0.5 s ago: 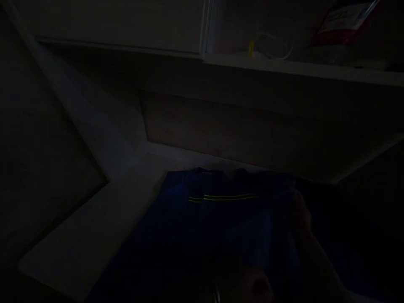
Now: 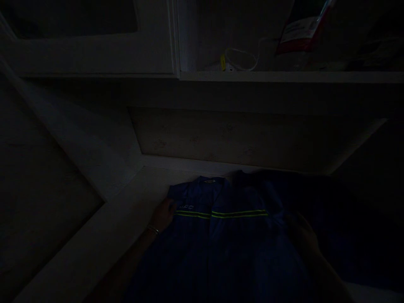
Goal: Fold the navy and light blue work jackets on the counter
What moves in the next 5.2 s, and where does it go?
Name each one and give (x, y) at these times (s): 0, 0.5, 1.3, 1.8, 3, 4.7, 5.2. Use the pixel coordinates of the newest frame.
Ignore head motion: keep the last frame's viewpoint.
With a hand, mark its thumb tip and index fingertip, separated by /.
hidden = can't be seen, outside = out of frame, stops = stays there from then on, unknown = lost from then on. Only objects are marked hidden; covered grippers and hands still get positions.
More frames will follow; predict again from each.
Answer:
light blue work jacket with thin yellow stripes: (215, 246) (212, 242) (209, 236) (208, 234) (204, 234) (214, 233) (215, 227)
left hand: (173, 204)/(173, 203) (137, 195)/(137, 192) (164, 192)/(164, 186) (195, 191)/(191, 184) (137, 200)/(138, 195) (183, 211)/(182, 200) (181, 209)/(181, 201)
right hand: (286, 217)/(286, 212) (320, 218)/(318, 216) (271, 188)/(270, 188) (225, 182)/(228, 184) (200, 251)/(194, 235) (292, 215)/(293, 214) (259, 207)/(253, 203)

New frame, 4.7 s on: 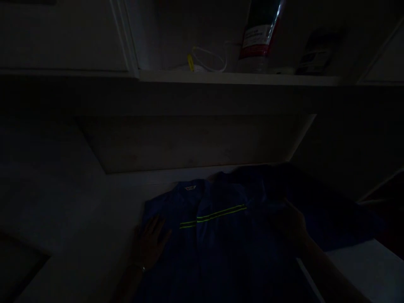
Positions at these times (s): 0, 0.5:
right hand: (272, 206)/(273, 204) (246, 207)/(240, 204)

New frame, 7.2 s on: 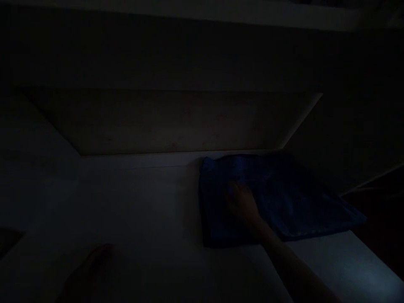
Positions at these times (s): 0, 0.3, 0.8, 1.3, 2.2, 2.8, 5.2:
right hand: (226, 191)/(226, 183) (160, 273)/(154, 257) (154, 270)/(144, 260) (155, 270)/(147, 258) (154, 271)/(146, 259) (151, 284)/(142, 265) unknown

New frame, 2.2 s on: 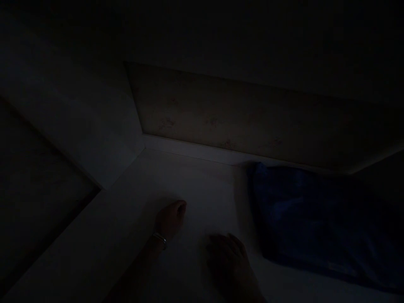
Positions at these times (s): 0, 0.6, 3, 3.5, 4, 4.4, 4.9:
light blue work jacket with thin yellow stripes: hidden hidden outside outside (173, 252) (170, 223) (190, 213)
right hand: (213, 262)/(206, 248) (215, 275)/(206, 253) unknown

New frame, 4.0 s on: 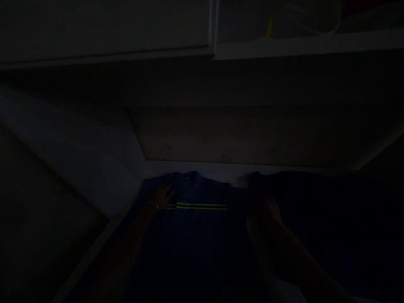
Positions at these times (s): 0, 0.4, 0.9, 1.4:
light blue work jacket with thin yellow stripes: (176, 277) (173, 246) (189, 233) (189, 233)
left hand: (172, 192)/(171, 184) (133, 186)/(139, 176) (182, 188)/(180, 181) unknown

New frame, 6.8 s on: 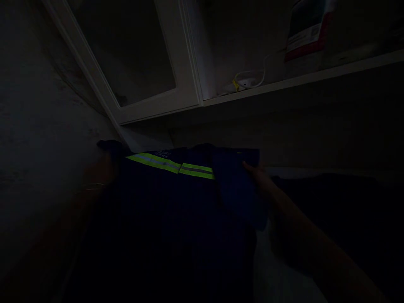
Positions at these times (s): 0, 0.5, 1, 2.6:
navy work jacket with wide reflective stripe: (177, 223) (196, 229) hidden (208, 206)
left hand: (120, 161)/(116, 161) (170, 188)/(168, 180) (226, 217)/(224, 215) unknown
right hand: (242, 163)/(242, 158) (222, 215)/(226, 200) unknown

